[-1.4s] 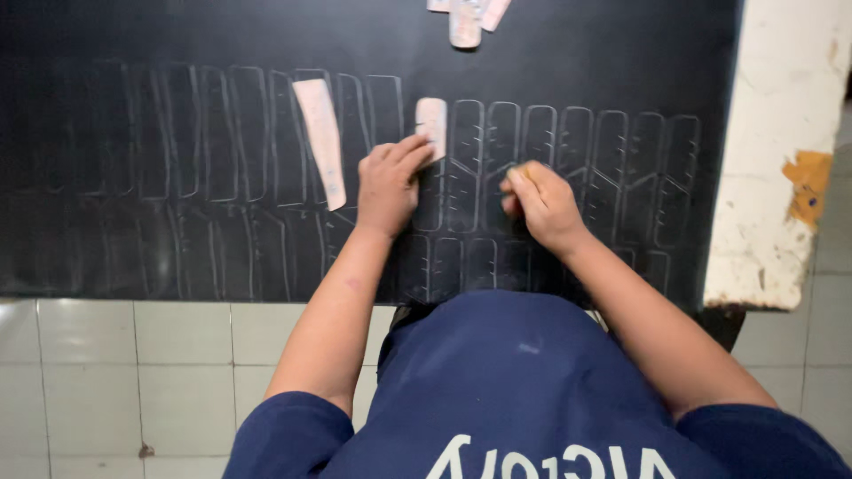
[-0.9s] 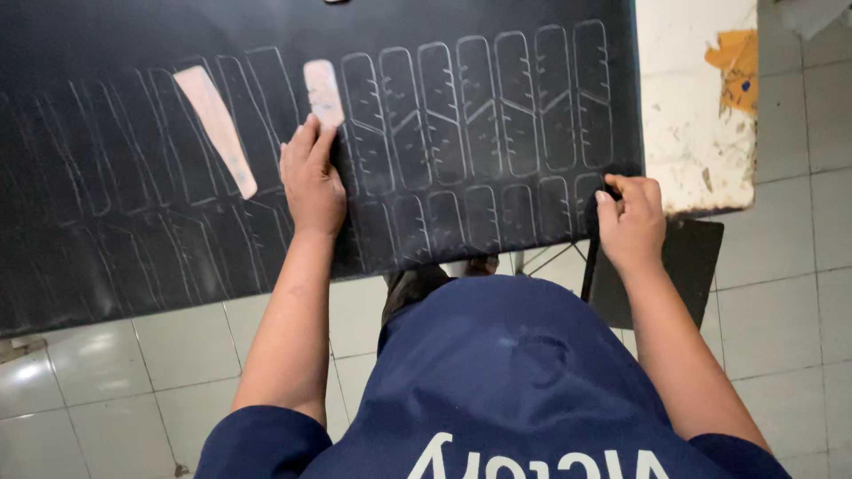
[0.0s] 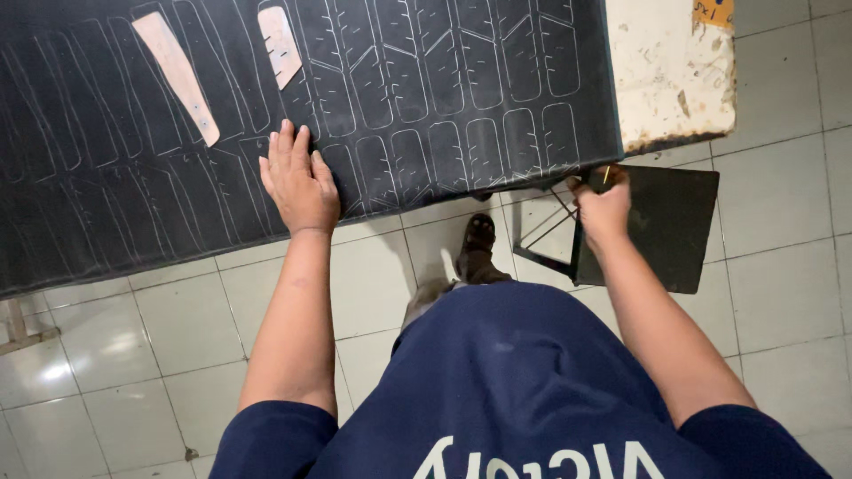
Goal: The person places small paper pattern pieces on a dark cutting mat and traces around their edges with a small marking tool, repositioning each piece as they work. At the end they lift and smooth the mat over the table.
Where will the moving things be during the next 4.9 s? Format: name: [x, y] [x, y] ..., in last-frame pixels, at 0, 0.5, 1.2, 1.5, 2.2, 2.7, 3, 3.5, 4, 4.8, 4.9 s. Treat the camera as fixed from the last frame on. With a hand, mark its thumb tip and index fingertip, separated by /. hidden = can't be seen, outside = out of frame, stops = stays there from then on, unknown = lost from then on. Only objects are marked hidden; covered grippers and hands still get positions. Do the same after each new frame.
dark cutting mat with traced outlines: [319, 113] [316, 120] [319, 140] [318, 139] [310, 140] [306, 137] [308, 150] [311, 160] [315, 161] [295, 171] [296, 171]
small yellow marking tool: [607, 174] [638, 186] [662, 184] [662, 184] [661, 185] hidden hidden hidden hidden hidden hidden
left hand: [316, 155]/[305, 129] [311, 159]/[305, 127] [312, 158]/[306, 129] [309, 157]/[306, 129] [306, 158]/[304, 131] [290, 154]/[297, 131] [293, 189]/[282, 168] [495, 277]/[515, 243] [475, 252]/[476, 221] [396, 251]/[375, 225] [384, 246]/[357, 221]
right hand: [570, 183]/[595, 168] [603, 193]/[612, 193] [625, 195]/[634, 195] [631, 195]/[639, 194] [628, 196]/[638, 192] [594, 222]/[598, 220] [601, 227]/[605, 226] [600, 230]/[603, 229] [615, 229]/[617, 226] [616, 221]/[618, 222] [615, 221]/[617, 222]

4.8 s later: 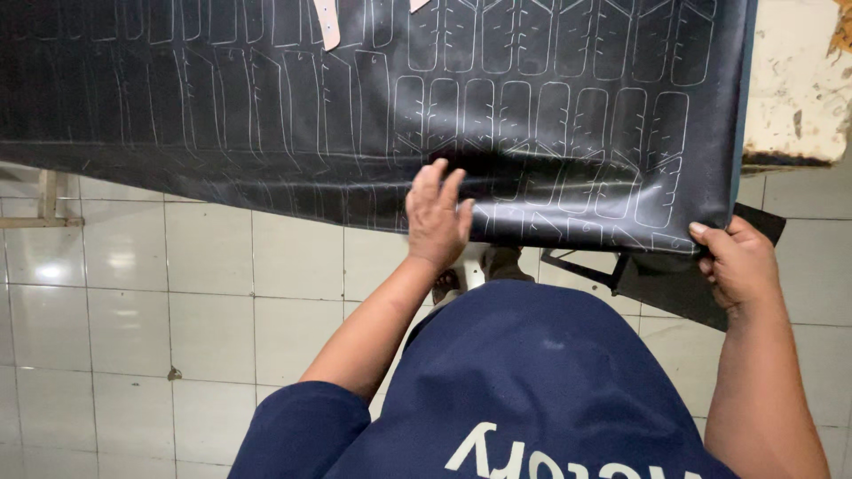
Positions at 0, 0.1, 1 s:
dark cutting mat with traced outlines: [393, 104] [394, 104] [402, 52]
left hand: [471, 205]/[459, 172] [461, 196]/[443, 164] [487, 168]/[475, 127]
right hand: [695, 228]/[697, 230] [694, 228]/[695, 230] [705, 202]/[712, 199]

